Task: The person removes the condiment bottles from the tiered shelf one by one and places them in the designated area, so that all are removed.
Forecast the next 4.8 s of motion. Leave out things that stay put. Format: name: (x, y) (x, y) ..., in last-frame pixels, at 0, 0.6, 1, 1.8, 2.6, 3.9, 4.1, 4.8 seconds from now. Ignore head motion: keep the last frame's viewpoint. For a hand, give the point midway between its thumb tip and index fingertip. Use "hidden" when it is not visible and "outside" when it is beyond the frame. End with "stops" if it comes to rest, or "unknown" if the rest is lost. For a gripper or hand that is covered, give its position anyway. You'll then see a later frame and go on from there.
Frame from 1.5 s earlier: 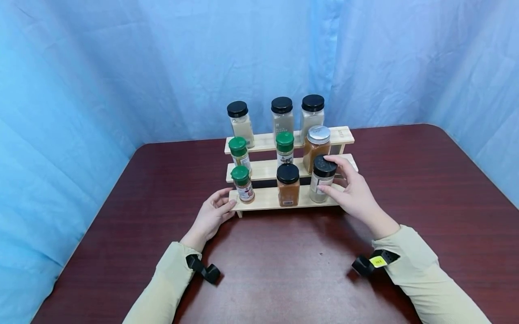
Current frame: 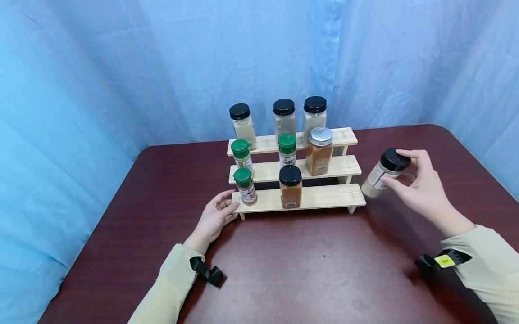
round black-lidded bottle of pale spice with white label: (384, 173) (386, 154) (376, 151) (372, 148) stops
right hand: (393, 164) (393, 146) (381, 142) (376, 140) (379, 143) (340, 176) (321, 178) (296, 185)

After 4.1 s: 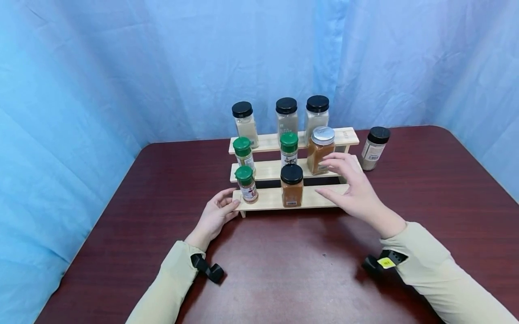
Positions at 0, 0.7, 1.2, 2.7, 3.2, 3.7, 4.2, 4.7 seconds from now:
square black-lidded jar of orange spice: (292, 185) (292, 185) (292, 186) (296, 189) (308, 200) (338, 199) (373, 190) (402, 185)
right hand: (322, 177) (298, 184) (296, 185) (301, 186) (313, 197) (344, 197) (384, 185) (411, 176)

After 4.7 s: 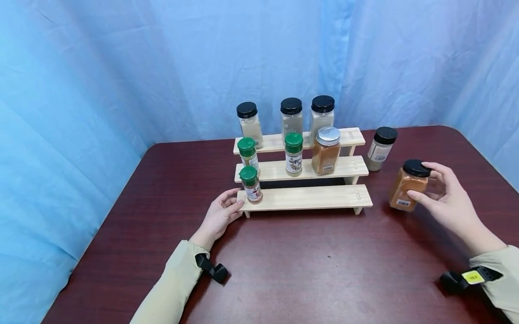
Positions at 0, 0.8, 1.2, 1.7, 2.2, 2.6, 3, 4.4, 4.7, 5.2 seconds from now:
square black-lidded jar of orange spice: (410, 186) (421, 163) (415, 157) (413, 152) stops
right hand: (418, 177) (428, 155) (423, 149) (423, 149) (422, 148) (422, 146) (424, 136) (358, 165) (337, 174) (310, 182)

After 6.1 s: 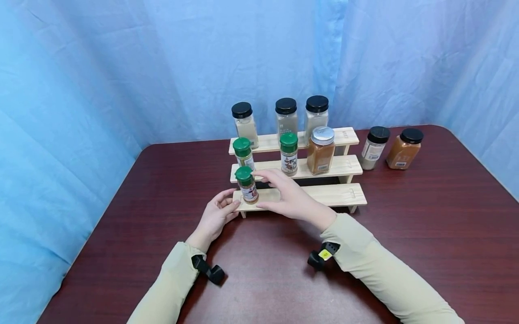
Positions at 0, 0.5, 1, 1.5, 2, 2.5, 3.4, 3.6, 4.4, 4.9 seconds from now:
small green-lidded bottle of red spice: (247, 184) (247, 184) (247, 185) (249, 185) (262, 186) (276, 186) (315, 193) (327, 194) (396, 179) (423, 170)
right hand: (259, 188) (254, 188) (252, 185) (253, 183) (267, 183) (283, 179) (322, 186) (331, 188) (403, 172) (428, 161)

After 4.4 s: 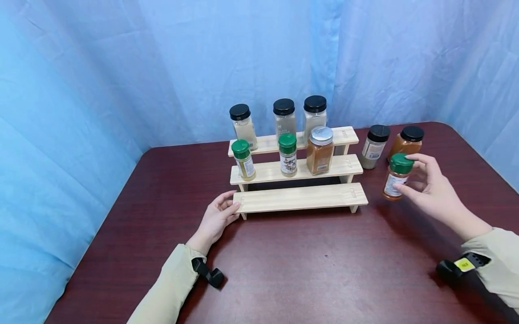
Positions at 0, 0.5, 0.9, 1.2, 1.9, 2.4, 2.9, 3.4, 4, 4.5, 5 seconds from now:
small green-lidded bottle of red spice: (397, 177) (424, 168) (434, 162) (435, 158) (433, 150) stops
right hand: (404, 171) (430, 159) (441, 152) (445, 151) (439, 143) (445, 141) (440, 139) (455, 128) (429, 127) (364, 141) (330, 148)

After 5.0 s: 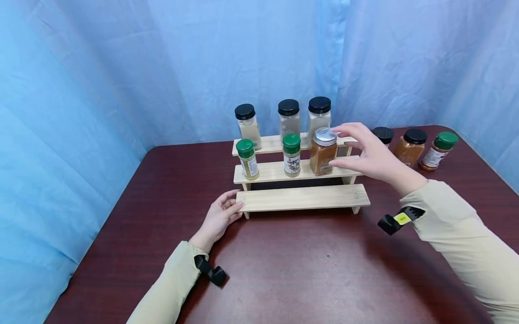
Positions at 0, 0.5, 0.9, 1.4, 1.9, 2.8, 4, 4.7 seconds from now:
square silver-lidded jar of brown spice: (323, 152) (323, 152) (323, 153) (324, 153) (326, 154) (360, 163) (391, 171) (384, 173)
right hand: (334, 148) (327, 150) (326, 149) (326, 150) (328, 150) (363, 159) (394, 166) (388, 165)

